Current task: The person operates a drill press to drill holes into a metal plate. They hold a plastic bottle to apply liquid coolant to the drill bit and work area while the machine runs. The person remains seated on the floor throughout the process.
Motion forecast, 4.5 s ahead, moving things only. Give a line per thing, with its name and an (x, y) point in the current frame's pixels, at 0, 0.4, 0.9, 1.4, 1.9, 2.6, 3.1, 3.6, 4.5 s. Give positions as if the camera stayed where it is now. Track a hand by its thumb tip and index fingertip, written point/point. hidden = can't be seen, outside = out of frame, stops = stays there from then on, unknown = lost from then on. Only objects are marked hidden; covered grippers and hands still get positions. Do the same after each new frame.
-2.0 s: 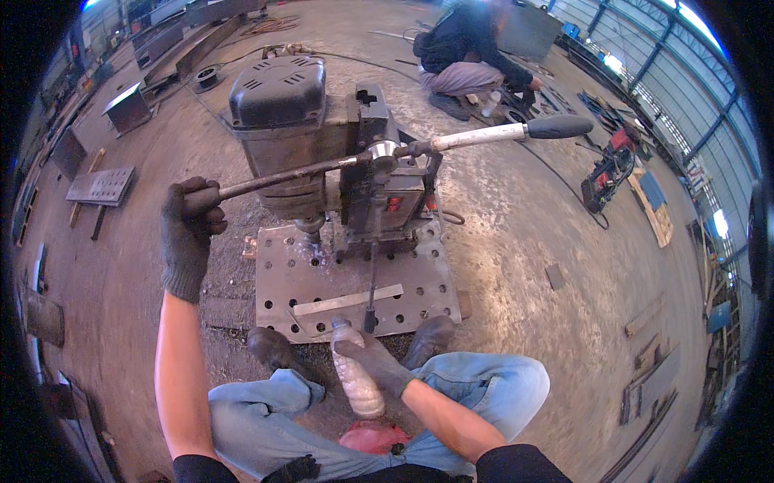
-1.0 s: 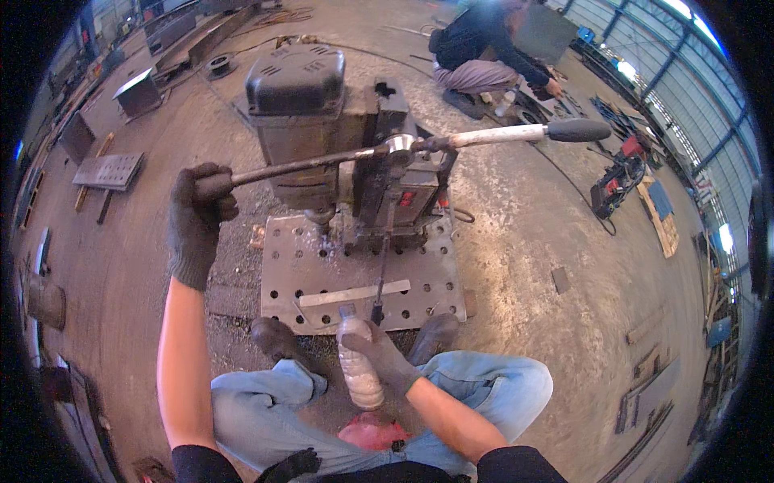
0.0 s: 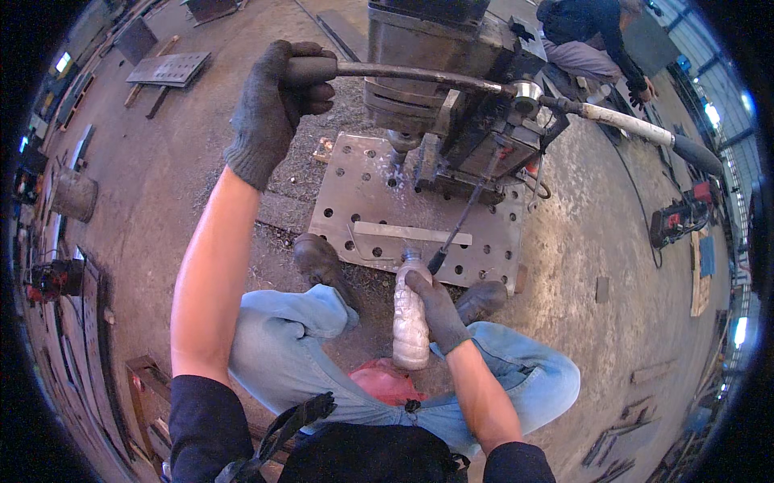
clear plastic coolant bottle: (411, 312) (411, 313) (410, 295) (412, 311) (408, 306) (411, 310) (408, 303) (417, 309) (415, 309)
right hand: (410, 277)/(406, 275) (413, 274)/(403, 278) (407, 277)/(416, 259) (412, 275)/(402, 279) (409, 273)/(406, 266) (412, 273)/(405, 275) (402, 281)/(409, 265) (418, 270)/(411, 273) (417, 272)/(410, 273)

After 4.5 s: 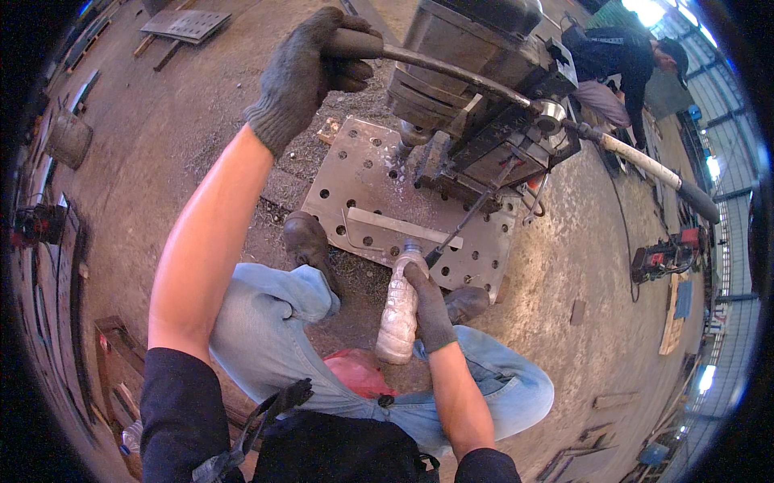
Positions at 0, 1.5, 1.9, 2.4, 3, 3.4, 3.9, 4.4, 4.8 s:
left hand: (323, 14)/(360, 29) (321, 14)/(360, 29) (322, 14)/(358, 30) (320, 16)/(357, 30) (321, 15)/(358, 30) (318, 16)/(354, 27) (314, 13)/(350, 25) (311, 12)/(346, 25) (313, 13)/(343, 26)
right hand: (409, 267)/(401, 268) (391, 277)/(395, 267) (407, 268)/(394, 272) (406, 267)/(402, 264) (406, 269)/(399, 265) (409, 268)/(404, 262) (410, 267)/(400, 263) (411, 264)/(400, 262) (405, 268)/(398, 260)

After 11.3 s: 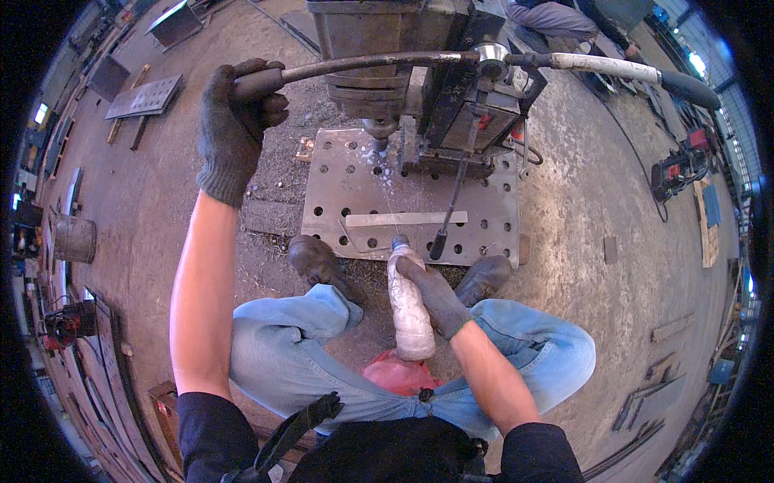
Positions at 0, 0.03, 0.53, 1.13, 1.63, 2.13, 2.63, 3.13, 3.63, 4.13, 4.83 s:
right hand: (400, 263)/(396, 268) (400, 263)/(396, 268) (402, 263)/(403, 253) (404, 260)/(401, 261) (402, 261)/(398, 263) (404, 258)/(400, 259) stops

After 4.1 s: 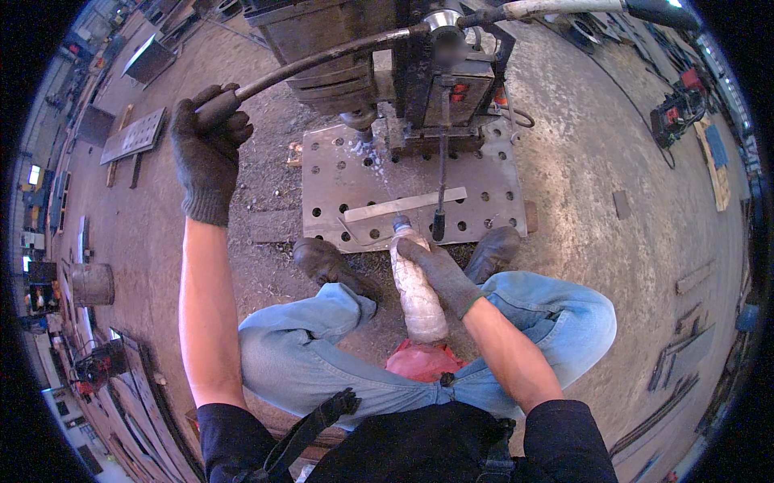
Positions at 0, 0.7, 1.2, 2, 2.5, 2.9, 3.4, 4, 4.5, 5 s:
right hand: (402, 243)/(401, 245) (398, 247)/(400, 241) (398, 246)/(399, 244) (393, 256)/(399, 237) (405, 246)/(402, 246) (413, 242)/(410, 252) stops

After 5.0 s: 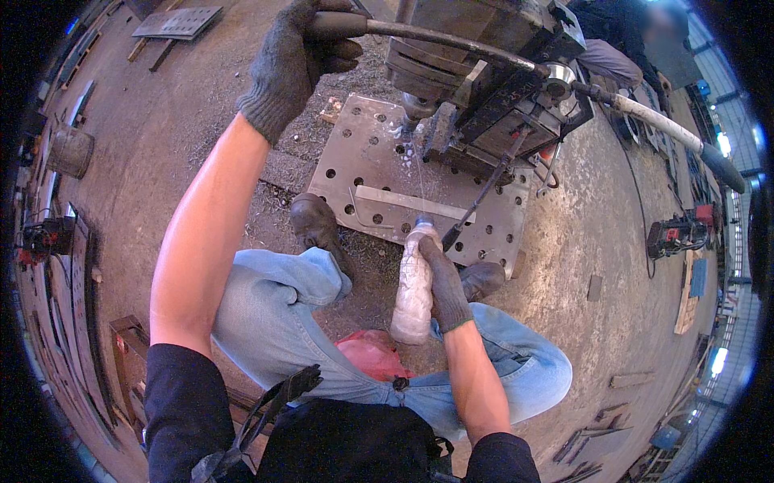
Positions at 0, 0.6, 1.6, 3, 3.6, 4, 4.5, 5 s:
left hand: (302, 2)/(341, 11) (299, 3)/(336, 9) outside/(336, 7) (305, 8)/(315, 15) stops

